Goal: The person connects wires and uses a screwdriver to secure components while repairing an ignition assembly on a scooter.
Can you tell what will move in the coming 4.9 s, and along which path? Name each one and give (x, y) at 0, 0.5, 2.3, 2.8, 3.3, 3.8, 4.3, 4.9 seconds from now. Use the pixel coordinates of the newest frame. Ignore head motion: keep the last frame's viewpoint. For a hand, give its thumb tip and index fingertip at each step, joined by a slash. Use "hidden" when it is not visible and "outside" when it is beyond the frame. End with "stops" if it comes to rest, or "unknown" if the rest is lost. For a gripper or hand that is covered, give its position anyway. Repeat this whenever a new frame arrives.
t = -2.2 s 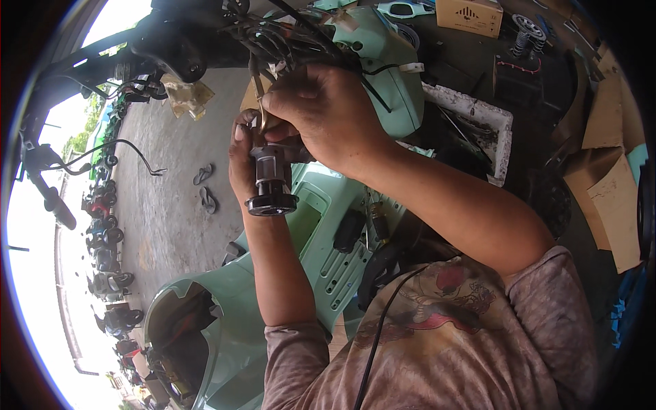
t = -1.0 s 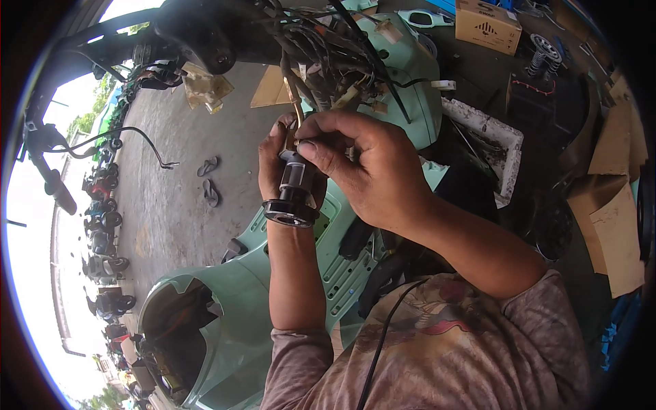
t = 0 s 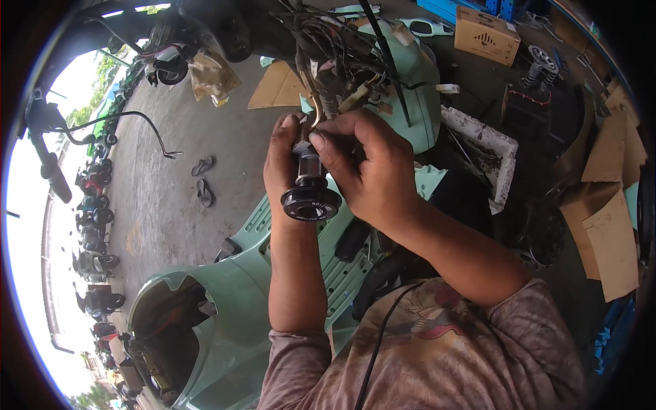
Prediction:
ignition lock assembly: (310, 176) (308, 158) (313, 150) (311, 155) (310, 145) (294, 156) (305, 156) (298, 157)
small brass screw: hidden hidden (302, 104) (301, 100) (301, 94) (272, 112) (282, 114) (303, 94)
left hand: (280, 121)/(301, 115) (274, 104)/(301, 99) (271, 102)/(303, 90) (260, 101)/(296, 90) (265, 101)/(293, 87) (256, 118)/(282, 95) (264, 104)/(299, 97) (254, 109)/(287, 92)
right hand: (321, 144)/(329, 133) (322, 124)/(321, 105) (314, 108)/(317, 95) (312, 108)/(317, 92) (313, 104)/(311, 83) (296, 108)/(266, 96) (303, 112)/(278, 96) (319, 103)/(318, 86)

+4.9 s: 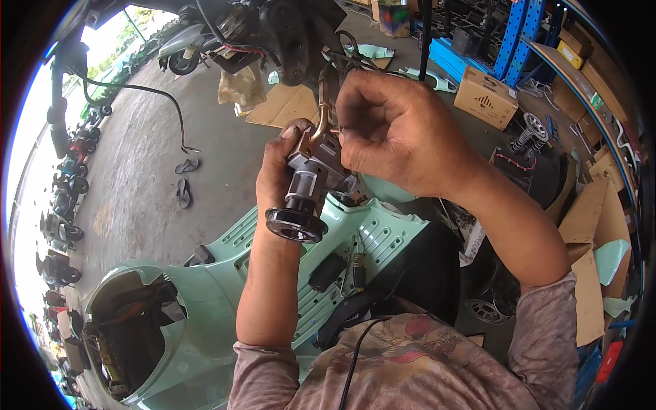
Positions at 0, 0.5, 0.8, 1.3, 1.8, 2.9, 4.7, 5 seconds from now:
ignition lock assembly: (305, 184) (314, 186) (327, 186) (337, 176) (338, 178) (323, 190) hidden hidden
small brass screw: (335, 131) (328, 149) (335, 156) (344, 156) hidden hidden hidden hidden
left hand: (277, 130)/(309, 122) (276, 141)/(292, 132) (287, 148)/(296, 135) (306, 158)/(302, 137) (305, 159)/(303, 138) (290, 154)/(289, 140) (222, 162)/(232, 145) (327, 140)/(343, 135)
right hand: (347, 143)/(351, 129) (337, 163)/(340, 147) (345, 167)/(348, 148) (354, 163)/(353, 149) (351, 161)/(348, 152) (332, 170)/(339, 165) (338, 198)/(354, 187) (441, 230)/(450, 228)

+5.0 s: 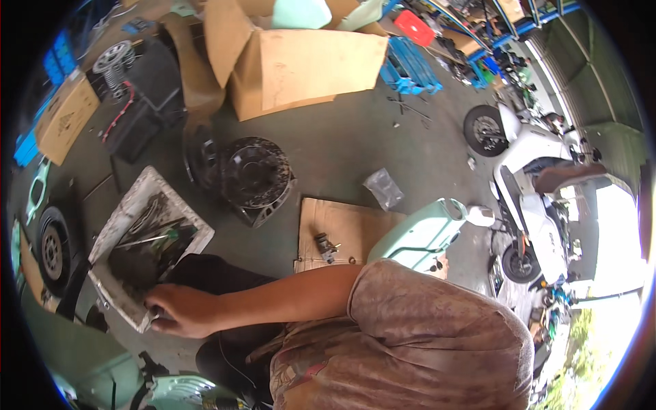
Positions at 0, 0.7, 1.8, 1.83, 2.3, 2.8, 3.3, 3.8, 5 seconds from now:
long green-handled screwdriver: (150, 240) (153, 238) (149, 237) (148, 237) (132, 214) (115, 334) (113, 345) (93, 321) (81, 294)
right hand: (160, 328)/(157, 310) (181, 240)/(176, 222) (188, 235)/(186, 216) (189, 230)/(185, 213) (236, 125)/(201, 113) (142, 229)/(103, 195) (144, 259)/(90, 214) (58, 155)/(53, 112) (86, 56)/(66, 70)

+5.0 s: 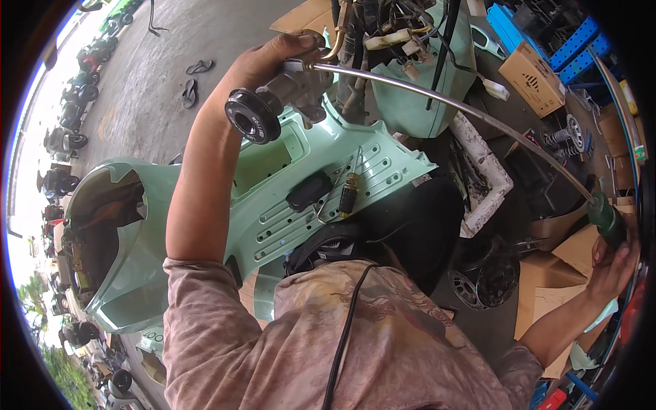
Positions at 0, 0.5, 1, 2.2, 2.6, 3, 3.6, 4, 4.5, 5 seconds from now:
ignition lock assembly: (281, 94) (273, 96) (275, 98) (274, 92) (265, 99) (268, 95) (283, 102) (286, 93) (309, 96) (317, 103)
long green-handled screwdriver: (494, 122) (476, 130) (477, 132) (478, 134) (464, 141) (463, 141) (486, 139) (473, 109) (483, 116) (482, 122)
small brass screw: (312, 67) (300, 67) (303, 71) (298, 67) (289, 72) (292, 70) (312, 72) hidden hidden hidden
left hand: (307, 34)/(315, 56) (299, 33)/(309, 57) (299, 39)/(315, 52) (290, 36)/(310, 44) (284, 41)/(305, 42) (283, 40)/(303, 43) (296, 43)/(315, 50) (273, 57)/(299, 37) (269, 66)/(300, 44) (285, 117)/(294, 51)
right hand: (624, 253)/(622, 210) (617, 252)/(618, 195) (618, 247)/(611, 202) (620, 238)/(606, 212) (609, 263)/(596, 212) (588, 252)/(594, 207) (580, 255)/(596, 194) (566, 195)/(566, 160) (562, 189)/(560, 155) (557, 185)/(557, 152)

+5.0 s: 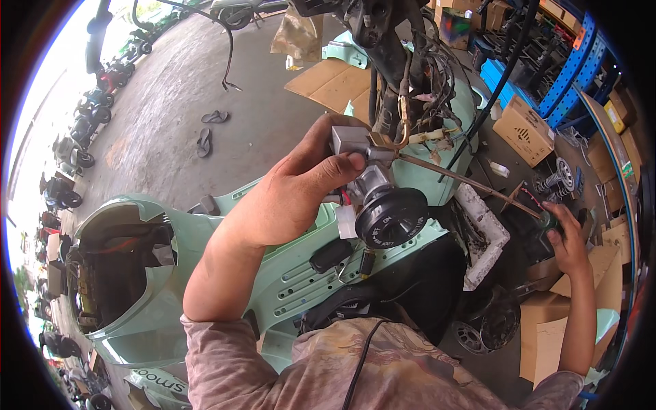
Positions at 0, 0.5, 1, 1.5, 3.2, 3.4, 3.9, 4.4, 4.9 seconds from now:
ignition lock assembly: (374, 184) (377, 179) (366, 176) (323, 159) (353, 178) (344, 177) (334, 179) (365, 178) (367, 181)
long green-handled screwdriver: (486, 189) (488, 187) (484, 187) (458, 204) (487, 193) (480, 200) (488, 190) (519, 183) (448, 177)
small brass screw: hidden hidden hidden (346, 147) (377, 154) (368, 157) (369, 150) hidden hidden
left hand: (342, 191)/(364, 140) (368, 152)/(368, 129) (339, 144)/(344, 120) (306, 148)/(337, 112) (333, 141)/(347, 124) (328, 142)/(349, 128) (326, 140)/(342, 134) (333, 128)/(355, 127) (344, 140)/(362, 131)
right hand: (549, 231)/(548, 204) (548, 229)/(547, 202) (547, 230)/(547, 202) (533, 269)/(542, 241) (594, 238)/(596, 202) (589, 239)/(591, 204) (603, 235)/(601, 201) (623, 235)/(618, 202) (409, 189)/(407, 141)

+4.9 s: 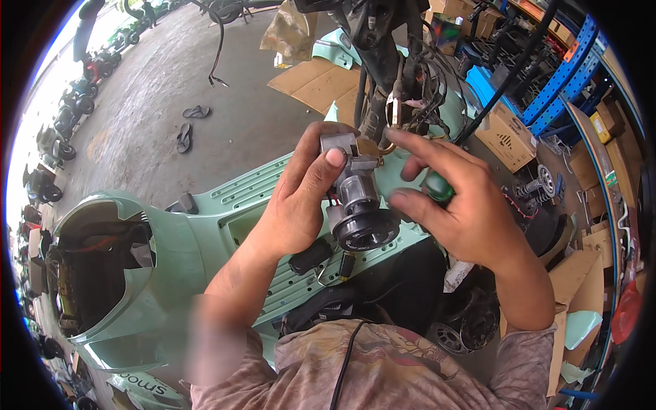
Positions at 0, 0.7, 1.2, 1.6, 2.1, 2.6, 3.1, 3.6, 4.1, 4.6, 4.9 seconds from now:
ignition lock assembly: (356, 188) (355, 189) (362, 191) (363, 189) (362, 185) (360, 189) (336, 192) stops
long green-handled screwdriver: (438, 187) (408, 164) (412, 171) (423, 153) (431, 152) (422, 167) (419, 159) (418, 161) (494, 232) (500, 174) (499, 171)
left hand: (335, 144)/(352, 136) (341, 144)/(355, 137) (351, 161)/(353, 140) (330, 131)/(359, 137) (322, 124)/(351, 126) (332, 155)/(345, 137) (305, 143)/(343, 143) (348, 136)/(364, 150) (349, 149)/(367, 149) stops
right hand: (398, 198)/(398, 148) (376, 178)/(371, 143) (383, 174)/(384, 147) (390, 147)/(384, 136) (398, 153)/(385, 125) (389, 168)/(378, 134) (383, 156)/(374, 148) (387, 158)/(378, 152) (629, 189)/(622, 195) stops

